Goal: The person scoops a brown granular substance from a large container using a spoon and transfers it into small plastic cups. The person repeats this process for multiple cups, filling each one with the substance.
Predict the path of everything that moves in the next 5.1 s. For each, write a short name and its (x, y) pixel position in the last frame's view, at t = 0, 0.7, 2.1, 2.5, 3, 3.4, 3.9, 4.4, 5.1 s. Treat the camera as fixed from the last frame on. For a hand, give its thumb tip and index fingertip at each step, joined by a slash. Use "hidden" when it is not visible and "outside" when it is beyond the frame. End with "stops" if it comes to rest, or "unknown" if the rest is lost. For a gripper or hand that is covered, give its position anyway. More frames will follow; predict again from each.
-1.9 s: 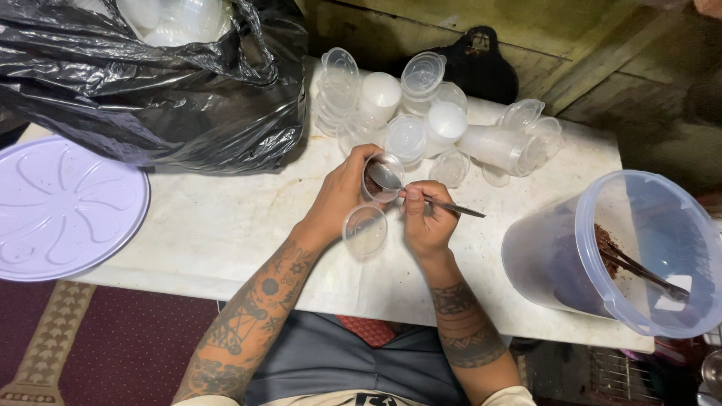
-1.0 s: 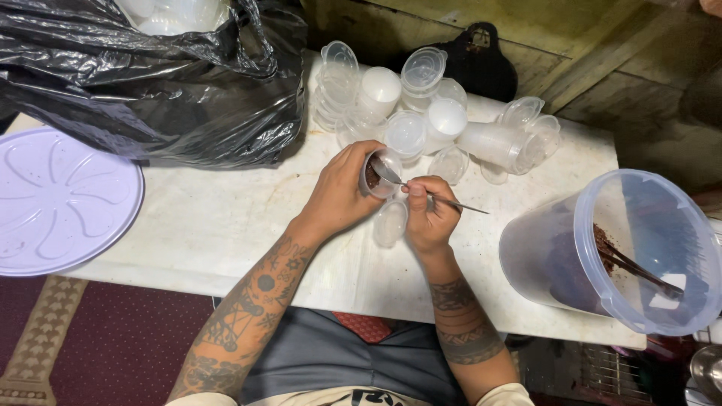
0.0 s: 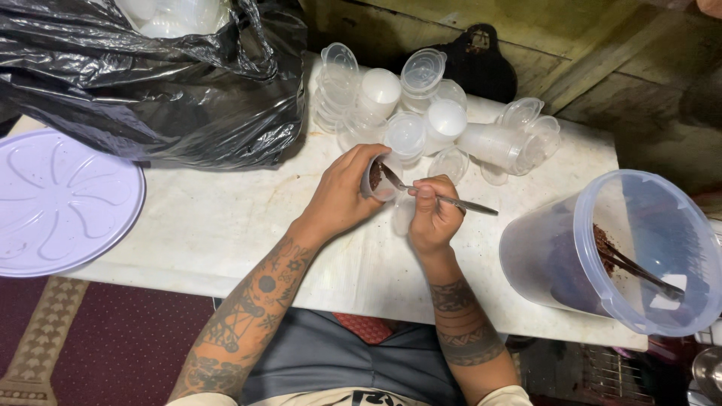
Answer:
metal spoon: (433, 195) (433, 199) (423, 209) (422, 208) (434, 210) (420, 203) (430, 204) (429, 203) (422, 198)
right hand: (427, 185)/(413, 186) (422, 187)/(410, 189) (407, 199)/(402, 197) (411, 197)/(403, 194) (423, 196)/(415, 191) (407, 187)/(400, 185) (417, 191)/(410, 186) (416, 192)/(407, 188) (411, 188)/(399, 186)

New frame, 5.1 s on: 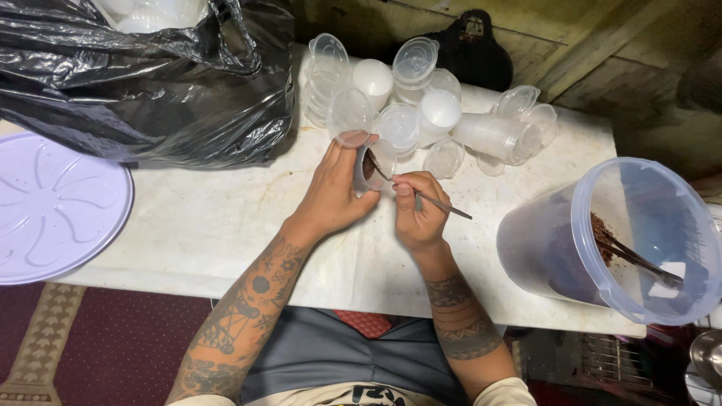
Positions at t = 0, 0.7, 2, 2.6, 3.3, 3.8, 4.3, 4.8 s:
small clear plastic cup with hinged lid: (373, 166) (375, 166) (375, 166) (376, 168) (377, 176) stops
metal spoon: (416, 192) (421, 194) (432, 191) (423, 202) (432, 174) (434, 175) (431, 174) (445, 176)
left hand: (372, 187)/(375, 135) (379, 186)/(376, 138) (381, 183)/(379, 137) (382, 186)/(383, 138) (371, 197)/(383, 150) stops
right hand: (405, 182)/(393, 180) (409, 182)/(397, 178) (425, 183)/(408, 179) (409, 193)/(397, 187) (428, 168)/(420, 171) (429, 166)/(420, 171) (424, 165)/(418, 170) (447, 170)/(433, 173)

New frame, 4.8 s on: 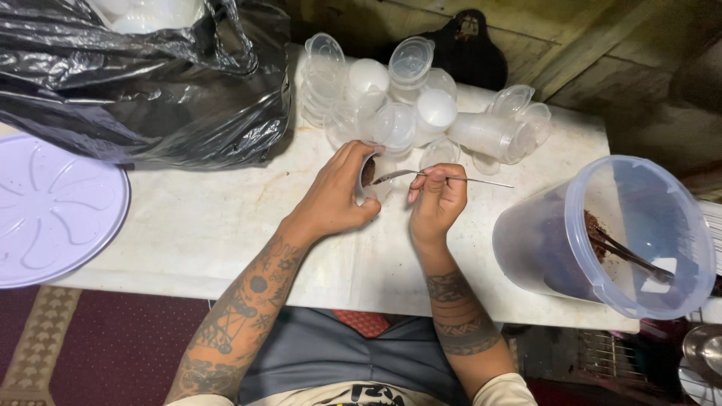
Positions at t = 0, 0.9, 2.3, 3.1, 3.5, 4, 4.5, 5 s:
metal spoon: (440, 176) (440, 180) (719, 183) (614, 216) (616, 220) (666, 214) outside outside
left hand: (367, 199)/(378, 153) (388, 196)/(376, 145) (393, 200)/(372, 148) (393, 200)/(374, 150) (393, 200)/(375, 151) (393, 201)/(376, 150) (394, 203)/(378, 152) (400, 210)/(388, 156)
right hand: (441, 170)/(428, 173) (437, 174)/(430, 168) outside/(710, 167) (608, 216)/(586, 214) (602, 217)/(584, 223) (658, 209)/(636, 215) outside/(705, 204) outside

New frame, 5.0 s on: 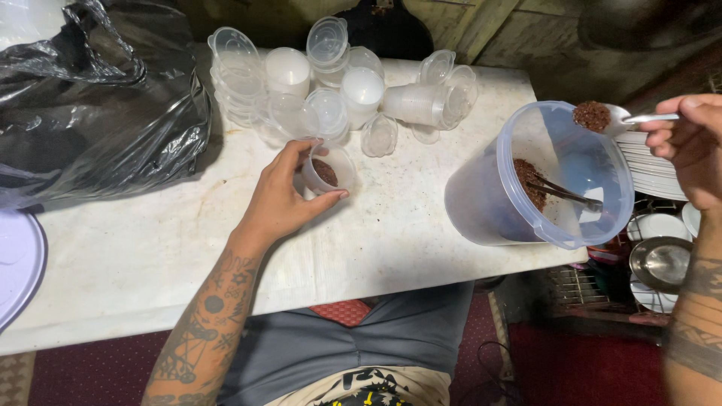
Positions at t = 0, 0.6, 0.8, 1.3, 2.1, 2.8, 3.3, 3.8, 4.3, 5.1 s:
small clear plastic cup with hinged lid: (327, 170) (316, 174) (309, 176) (308, 164) (301, 163) (304, 160) (312, 170) (310, 165) stops
metal spoon: (662, 117) (555, 72) (463, 103) (364, 148) (371, 151) (364, 164) (368, 160) (362, 157) stops
left hand: (344, 196)/(321, 144) (320, 199)/(317, 146) (335, 201)/(312, 150) (332, 184)/(304, 140) (328, 177)/(296, 135) (311, 181)/(298, 130) (329, 186)/(308, 143) (325, 182)/(308, 134) (318, 183)/(309, 132) (317, 188)/(310, 135)
right hand: (685, 104)/(662, 107) (568, 57)/(544, 60) (463, 91)/(445, 96) (355, 144)/(348, 141) (375, 139)/(360, 147) (366, 158)/(359, 158) (378, 153)/(363, 158) (372, 149)/(357, 155) (363, 145)/(354, 151) (364, 143)/(359, 133)

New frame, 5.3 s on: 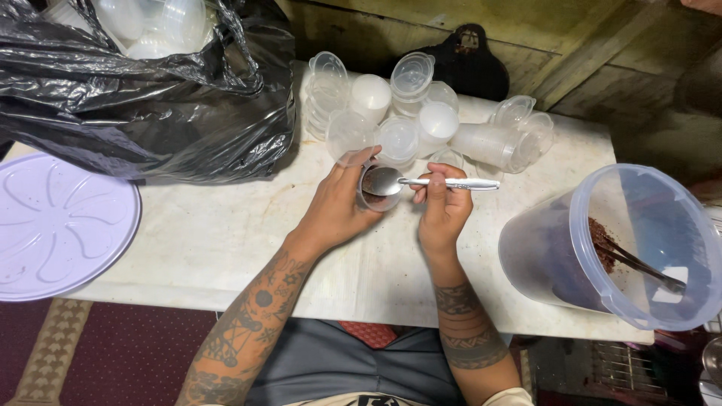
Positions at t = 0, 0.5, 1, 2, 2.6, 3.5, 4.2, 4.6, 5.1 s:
small clear plastic cup with hinged lid: (380, 186) (379, 184) (371, 182) (373, 176) (366, 169) (369, 176) stops
metal spoon: (431, 183) (431, 185) (434, 180) (421, 199) (414, 192) (428, 194) (427, 194) (417, 191) (426, 197)
left hand: (380, 208)/(380, 149) (388, 207)/(382, 158) (384, 193)/(375, 153) (375, 196)/(368, 147) (378, 188)/(359, 141) (385, 190)/(369, 149) (379, 192)/(367, 146) (374, 202)/(374, 148) (378, 196)/(368, 153)
right hand: (437, 174)/(429, 166) (438, 175)/(431, 171) (444, 174)/(433, 175) (421, 190)/(417, 197) (418, 191)/(413, 191) (423, 189)/(421, 190) (427, 186)/(421, 190) (417, 184)/(413, 191) (428, 191)/(422, 197)

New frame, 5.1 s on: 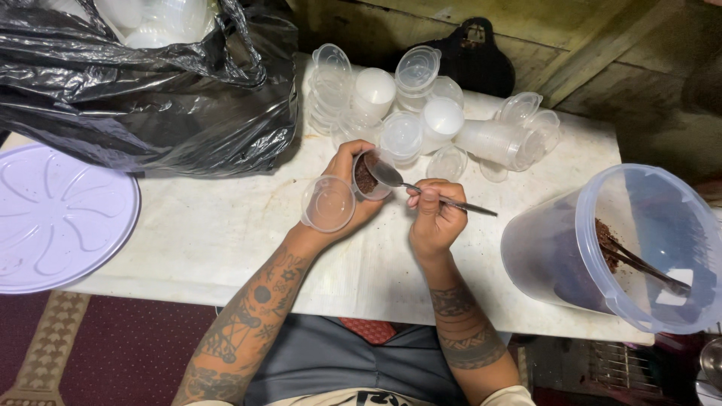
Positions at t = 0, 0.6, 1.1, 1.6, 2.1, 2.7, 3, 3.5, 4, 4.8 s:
right hand: (432, 188)/(425, 193) (425, 183)/(416, 192) (419, 182)/(412, 190) (422, 182)/(413, 188) (430, 181)/(419, 186) (430, 182)/(418, 185) (430, 181)/(419, 184) (434, 178)/(419, 179) (430, 179)/(417, 182) (420, 178)/(417, 180)

